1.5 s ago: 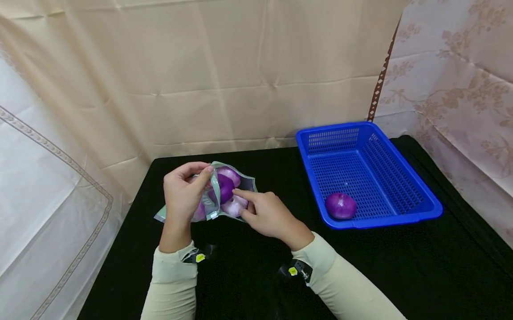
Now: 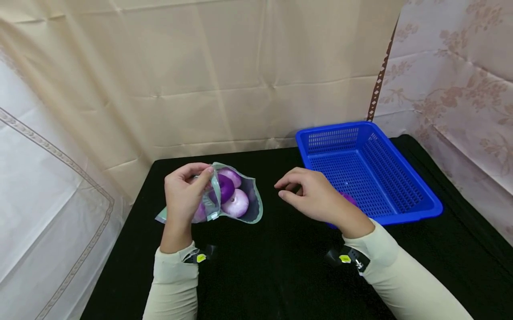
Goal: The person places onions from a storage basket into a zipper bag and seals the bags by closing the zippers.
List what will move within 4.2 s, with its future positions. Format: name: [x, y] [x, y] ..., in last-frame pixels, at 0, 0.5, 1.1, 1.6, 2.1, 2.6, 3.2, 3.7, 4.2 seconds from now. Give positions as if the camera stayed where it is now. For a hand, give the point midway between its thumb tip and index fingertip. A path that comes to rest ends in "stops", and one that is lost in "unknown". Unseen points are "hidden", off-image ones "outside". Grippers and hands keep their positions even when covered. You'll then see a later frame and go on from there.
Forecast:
dark purple onion: [347, 199] [347, 199] [347, 199] [347, 199] [347, 199] [347, 199] [341, 205] [346, 187] [336, 171]
right hand: [278, 192] [316, 181] [340, 182] [343, 186] [342, 191] [342, 190] [342, 195] [350, 176] [345, 161]

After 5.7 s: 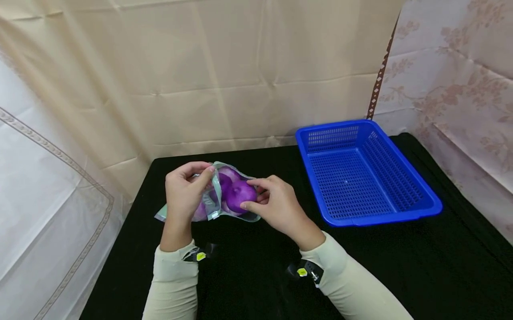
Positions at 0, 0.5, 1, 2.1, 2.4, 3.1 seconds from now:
dark purple onion: [224, 185] [224, 185] [224, 185] [224, 185] [214, 181] [211, 181]
dark purple onion: [241, 196] [232, 196] [233, 199] [239, 210] [237, 210] [230, 203]
left hand: [213, 167] [215, 167] [214, 167] [211, 166] [209, 160] [203, 144]
right hand: [245, 194] [240, 201] [247, 195] [250, 188] [248, 188] [255, 171]

